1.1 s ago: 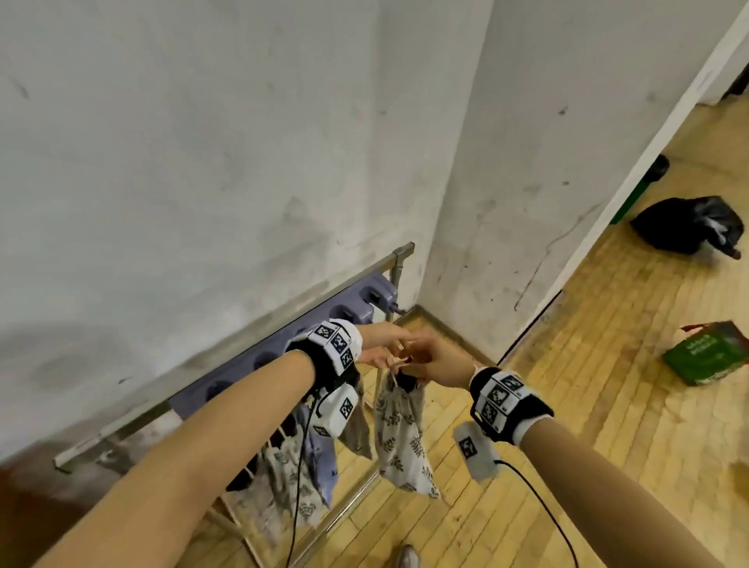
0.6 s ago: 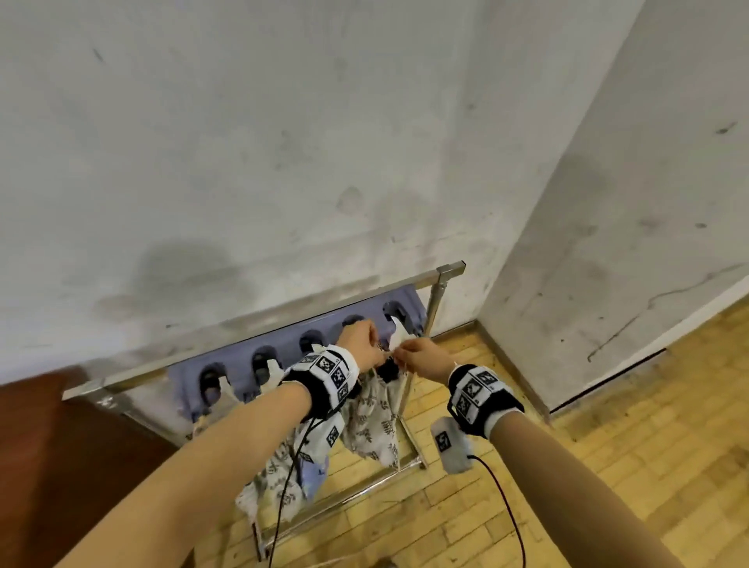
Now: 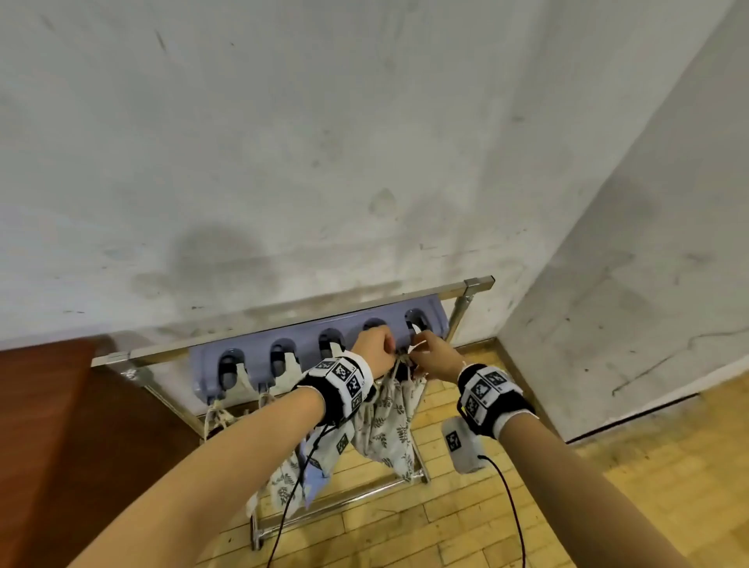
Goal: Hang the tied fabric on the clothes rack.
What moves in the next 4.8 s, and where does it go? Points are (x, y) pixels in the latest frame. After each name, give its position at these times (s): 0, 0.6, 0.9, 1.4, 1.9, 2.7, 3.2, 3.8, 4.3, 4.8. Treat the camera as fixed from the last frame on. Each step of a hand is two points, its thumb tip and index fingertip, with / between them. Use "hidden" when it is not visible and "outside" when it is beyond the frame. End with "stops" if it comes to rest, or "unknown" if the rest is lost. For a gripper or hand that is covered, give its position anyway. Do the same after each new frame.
left hand: (386, 353)/(392, 352) (116, 324)/(116, 307) outside outside outside outside outside outside outside (159, 539)/(132, 553)
right hand: (411, 354)/(412, 348) (170, 336)/(192, 297) outside outside outside outside outside outside outside outside

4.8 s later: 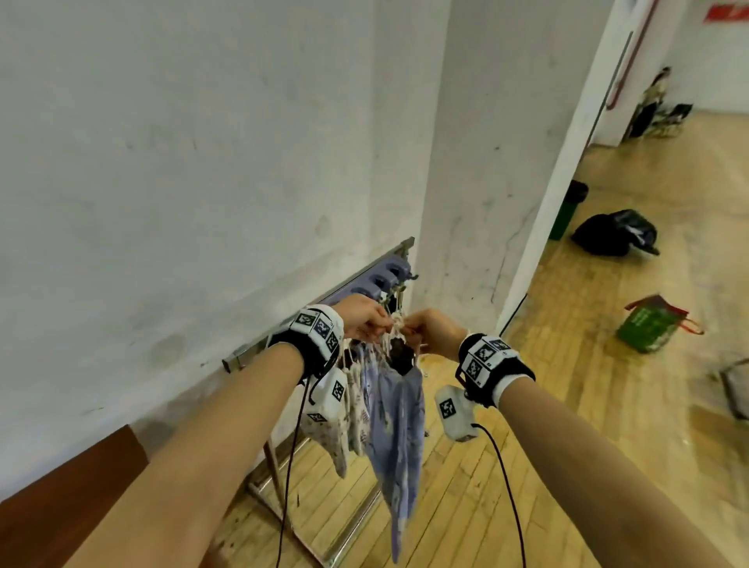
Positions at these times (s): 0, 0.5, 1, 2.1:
blue floral drawstring bag: (396, 433) (426, 316) stops
left hand: (391, 323)/(388, 325) (418, 270)/(422, 267) (397, 280)/(394, 280) (412, 279)/(408, 281)
right hand: (407, 328)/(412, 329) (434, 265)/(435, 266) (413, 272)/(416, 274) (413, 285)/(410, 285)

